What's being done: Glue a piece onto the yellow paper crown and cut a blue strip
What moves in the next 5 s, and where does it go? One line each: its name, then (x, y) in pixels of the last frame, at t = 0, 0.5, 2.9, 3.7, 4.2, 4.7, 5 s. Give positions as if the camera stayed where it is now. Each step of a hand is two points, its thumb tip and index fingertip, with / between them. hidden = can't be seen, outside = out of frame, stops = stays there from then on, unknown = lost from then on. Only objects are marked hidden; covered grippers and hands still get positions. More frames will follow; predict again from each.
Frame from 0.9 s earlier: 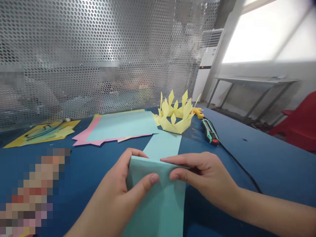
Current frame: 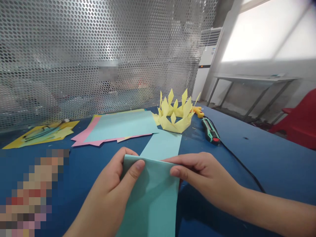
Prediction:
folded light blue paper strip: (151, 199) (153, 200) (170, 213) (179, 204) (181, 208) (182, 210) (184, 211)
left hand: (147, 157)/(137, 174) (151, 161)/(142, 178) unknown
right hand: (167, 170)/(154, 167) (167, 173)/(155, 170) (164, 190)/(167, 203) (167, 168)/(174, 184) (168, 171)/(171, 184) (163, 177)/(164, 180) (165, 174)/(173, 190)

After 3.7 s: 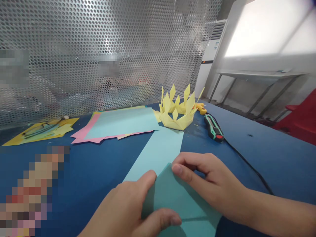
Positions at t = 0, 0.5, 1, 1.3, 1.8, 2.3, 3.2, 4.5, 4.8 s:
folded light blue paper strip: (182, 204) (184, 208) (185, 210) (187, 211) (176, 209) (182, 208) (189, 212) (154, 196) (149, 195)
left hand: (174, 203)/(157, 202) (172, 214)/(156, 210) (169, 202)/(158, 204) (170, 206)/(158, 209) (169, 190)/(154, 198) (173, 204)/(151, 213) (177, 212)/(167, 221) (157, 160)/(155, 163) (155, 158)/(149, 153)
right hand: (170, 166)/(177, 183) (170, 170)/(174, 183) (165, 176)/(166, 179) (167, 173)/(176, 189) (165, 176)/(176, 189) (165, 182)/(173, 190) (168, 172)/(156, 175) (170, 157)/(176, 162) (172, 153)/(177, 166)

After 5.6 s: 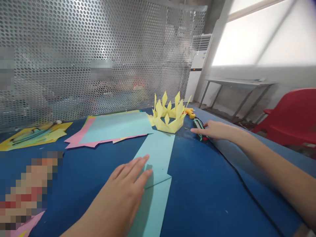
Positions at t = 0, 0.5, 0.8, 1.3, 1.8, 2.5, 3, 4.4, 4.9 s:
folded light blue paper strip: (147, 205) (149, 209) (148, 209) (147, 209) (147, 212) (148, 212) (147, 214) (147, 209) (147, 217)
black and green utility knife: (200, 128) (210, 125) (211, 117) (201, 114) (184, 136) stops
left hand: (137, 184)/(151, 172) (131, 200)/(157, 178) (130, 200)/(157, 177) (134, 205)/(159, 178) (132, 208)/(161, 180) (130, 206)/(161, 177) (136, 209)/(160, 181) (137, 192)/(158, 176) (144, 186)/(149, 193)
right hand: (192, 129)/(203, 131) (206, 120)/(210, 127) (206, 117)/(210, 121) (200, 127)/(200, 121) (193, 141)/(179, 131) (183, 170)/(184, 183) (185, 175)/(176, 187) unknown

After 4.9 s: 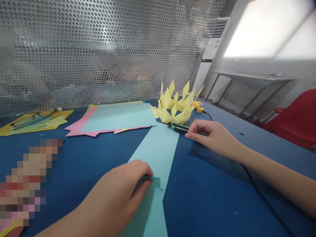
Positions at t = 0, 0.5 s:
left hand: (146, 179)/(150, 187) (154, 179)/(154, 189)
right hand: (184, 135)/(191, 139) (193, 122)/(196, 121)

